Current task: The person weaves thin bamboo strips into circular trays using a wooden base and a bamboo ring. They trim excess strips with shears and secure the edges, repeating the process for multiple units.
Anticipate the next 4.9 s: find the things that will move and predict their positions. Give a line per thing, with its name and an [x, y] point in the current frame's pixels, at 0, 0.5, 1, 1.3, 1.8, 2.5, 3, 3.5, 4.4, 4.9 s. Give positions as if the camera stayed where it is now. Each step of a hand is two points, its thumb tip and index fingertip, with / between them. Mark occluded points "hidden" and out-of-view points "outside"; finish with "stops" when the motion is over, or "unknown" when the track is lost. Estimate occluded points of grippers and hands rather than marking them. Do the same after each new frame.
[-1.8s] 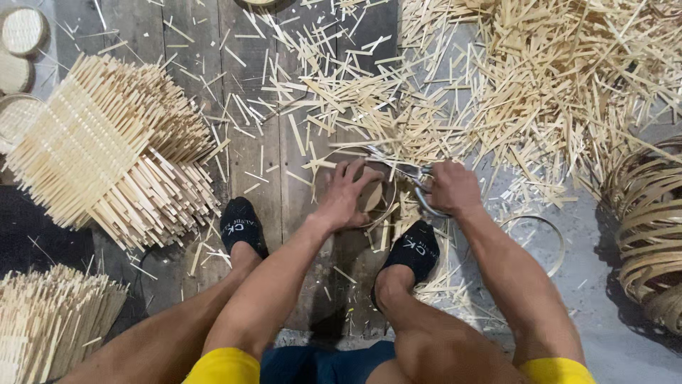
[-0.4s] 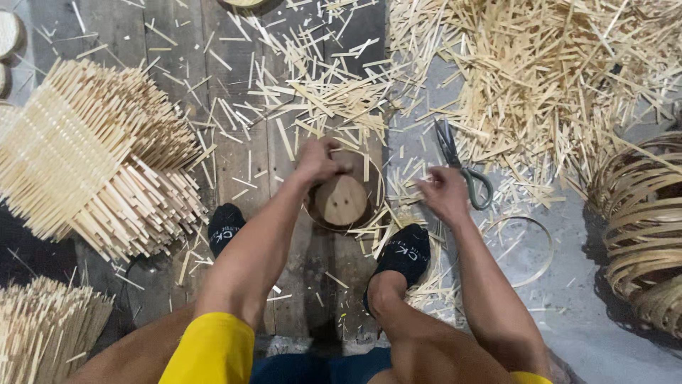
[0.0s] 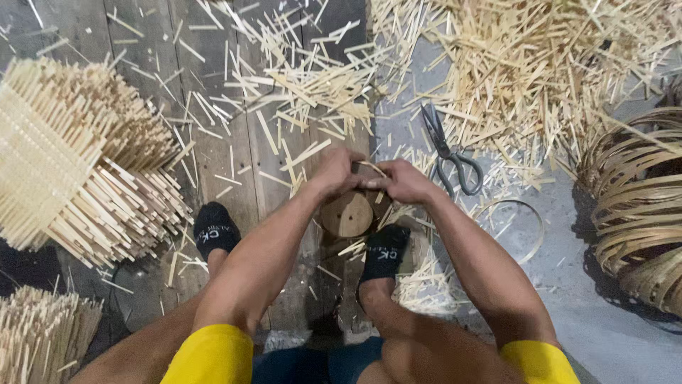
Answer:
round woven bamboo tray: [351, 199] [351, 198] [347, 196] [350, 197] [341, 202] [341, 193] [337, 183] [345, 184] [336, 180] [357, 166]
left hand: [365, 183]/[364, 160] [364, 176]/[360, 155] [331, 170]/[323, 163] [333, 170]/[322, 170] [314, 192]/[310, 187] [324, 212]/[328, 209] [323, 207]/[327, 200] [340, 216]/[339, 208] [325, 204]/[325, 199] [344, 186]/[335, 164]
right hand: [366, 187]/[367, 179] [365, 180]/[374, 169] [370, 160]/[372, 160] [399, 162]/[401, 166] [380, 202]/[381, 201] [379, 196]/[380, 200] [382, 198]/[383, 198] [383, 195]/[388, 198] [372, 176]/[377, 177] [347, 199]/[369, 170]

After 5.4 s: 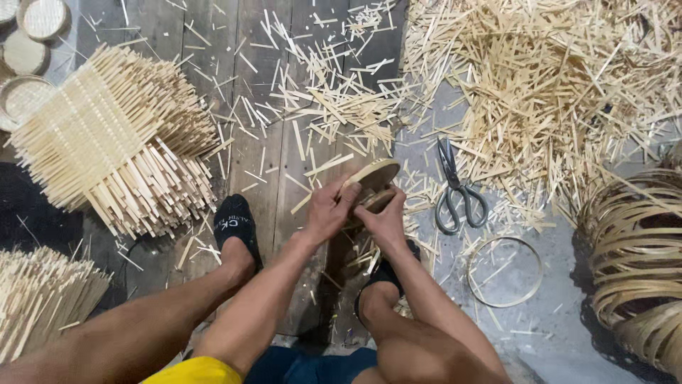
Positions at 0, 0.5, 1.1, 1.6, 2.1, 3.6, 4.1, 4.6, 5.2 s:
round wooden base: [374, 190] [377, 188] [400, 204] [421, 219] [429, 229] [480, 335] [499, 349] [472, 335] [545, 360]
round woven bamboo tray: [372, 175] [376, 173] [333, 172] [305, 171] [290, 156] hidden hidden hidden hidden
left hand: [359, 186]/[358, 171] [363, 170]/[361, 167] [298, 143]/[305, 149] [262, 156]/[284, 158] [268, 176]/[275, 176] [179, 175]/[170, 147] [178, 184]/[167, 156] [198, 191]/[194, 163] [187, 188]/[185, 163]
right hand: [355, 206]/[391, 183] [360, 197]/[391, 186] [432, 213]/[412, 195] [440, 234]/[431, 211] [447, 245]/[444, 228] [480, 316]/[477, 315] [494, 330]/[489, 326] [481, 323]/[474, 319] [513, 337]/[512, 332]

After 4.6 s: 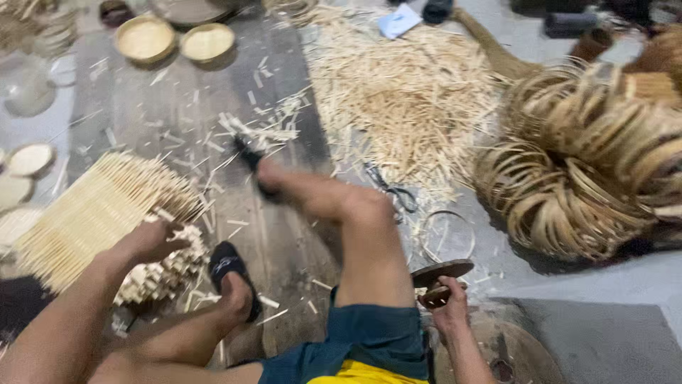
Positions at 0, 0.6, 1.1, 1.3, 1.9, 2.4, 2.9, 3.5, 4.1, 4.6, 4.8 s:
round wooden base: [440, 278] [492, 268] [451, 236] [435, 224] [313, 196] [316, 199] [316, 199] hidden hidden hidden hidden
square woven bamboo mat: [83, 224] [83, 224] [83, 224] [83, 224] [83, 224] [92, 223] [57, 149] [307, 189] [307, 192] [303, 200] [302, 196]
left hand: [192, 245]/[183, 228] [183, 244]/[176, 230] [156, 253]/[142, 239] [149, 247]/[134, 231] [173, 257]/[163, 237] [156, 244]/[131, 259] [116, 196]/[92, 198] [336, 242]/[314, 234] [279, 213]/[271, 211] [275, 216]/[254, 203] [306, 238]/[313, 207]
right hand: [447, 277]/[443, 279] [472, 276]/[471, 274] [438, 251]/[433, 246] [416, 236]/[409, 232] [333, 204]/[325, 203] [342, 218]/[342, 224] [350, 222]/[347, 227] [343, 203]/[345, 197] [338, 203]/[343, 196] [334, 212]/[338, 205] [333, 211]/[338, 203]

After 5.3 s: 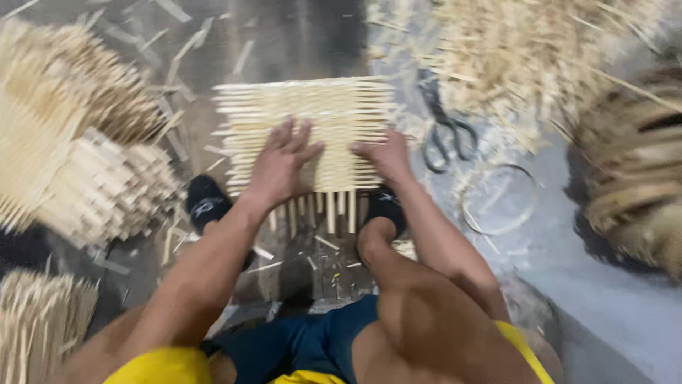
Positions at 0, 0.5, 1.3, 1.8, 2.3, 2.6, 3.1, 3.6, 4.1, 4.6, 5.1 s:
thin bamboo ring: [499, 198] [499, 200] [487, 351] [379, 307] [324, 171] [337, 218] [314, 143] [312, 140] [311, 138] [314, 140] [318, 140]
left hand: [307, 193]/[321, 145] [301, 195]/[316, 142] [376, 163]/[376, 165] [301, 110]/[318, 176] [213, 84]/[237, 115] [277, 97]/[260, 119] [254, 95]/[261, 107] [276, 136]/[270, 128] [276, 137]/[269, 131] [281, 138]/[271, 133] [286, 116]/[278, 119]
right hand: [351, 146]/[356, 135] [454, 205]/[463, 204] [413, 182]/[429, 170] [324, 184]/[338, 179] [433, 94]/[396, 102] [394, 116]/[372, 132] [379, 121]/[382, 105] [364, 128]/[368, 114] [362, 127]/[365, 117] [366, 126]/[367, 116] [365, 123]/[370, 114]

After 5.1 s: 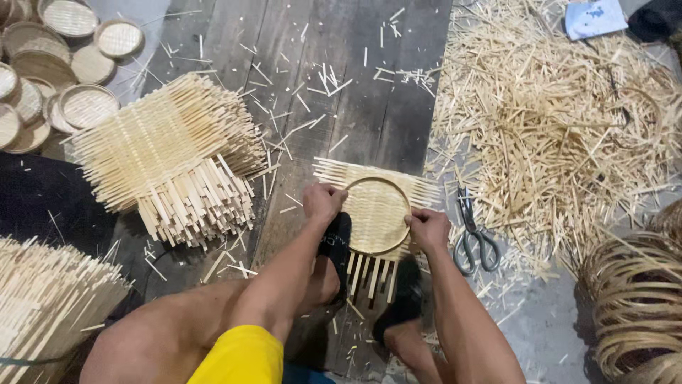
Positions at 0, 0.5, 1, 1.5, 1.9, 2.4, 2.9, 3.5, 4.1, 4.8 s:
metal shears: [471, 231] [471, 231] [471, 231] [471, 231] [471, 231] [471, 231] [471, 231] [471, 231] [471, 231] [465, 250]
square woven bamboo mat: [375, 211] [375, 211] [381, 202] [383, 203] [381, 207] [376, 207] [376, 212] [373, 216] [415, 202] [383, 215]
thin bamboo ring: [374, 214] [374, 217] [378, 220] [380, 220] [378, 223] [372, 223] [368, 231] [366, 230] [406, 199] hidden
left hand: [345, 193]/[337, 194] [352, 190]/[346, 186] [384, 185]/[385, 188] [384, 188]/[383, 187] [383, 185]/[381, 187] [379, 185]/[378, 185] [378, 187]/[372, 193] [378, 182]/[369, 186] [401, 210]/[397, 183] [390, 241]/[381, 198]
right hand: [408, 216]/[412, 211] [396, 225]/[414, 210] [347, 256]/[358, 221] [344, 259]/[350, 225] [344, 254]/[350, 226] [385, 201]/[387, 188] [386, 195]/[388, 199] [388, 186]/[386, 199] [566, 222]/[569, 238] [462, 268]/[473, 259]

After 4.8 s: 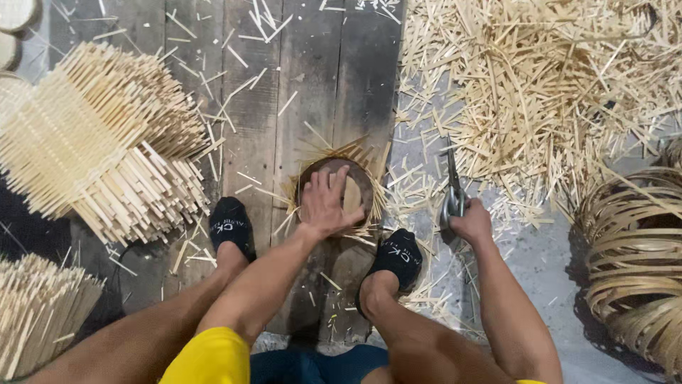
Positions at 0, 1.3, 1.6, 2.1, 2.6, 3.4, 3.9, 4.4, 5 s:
metal shears: [454, 197] [416, 196] [414, 196] [412, 187] [405, 180] [406, 179] [399, 175] stops
round wooden base: [341, 192] [350, 185] stops
square woven bamboo mat: [339, 190] [346, 183] stops
left hand: [362, 207]/[347, 161] [361, 212]/[356, 161] [358, 218]/[363, 165] [373, 206]/[355, 156] [356, 221]/[370, 170] [370, 209]/[368, 165] [353, 221]/[378, 178] [370, 210]/[364, 163] [360, 214]/[368, 165]
right hand: [451, 217]/[463, 205] [412, 211]/[434, 199] [421, 202]/[433, 196] [415, 194]/[436, 185] [410, 191]/[434, 182] [413, 192]/[439, 182] [409, 190]/[436, 177] [411, 194]/[436, 184] [421, 191]/[430, 179]

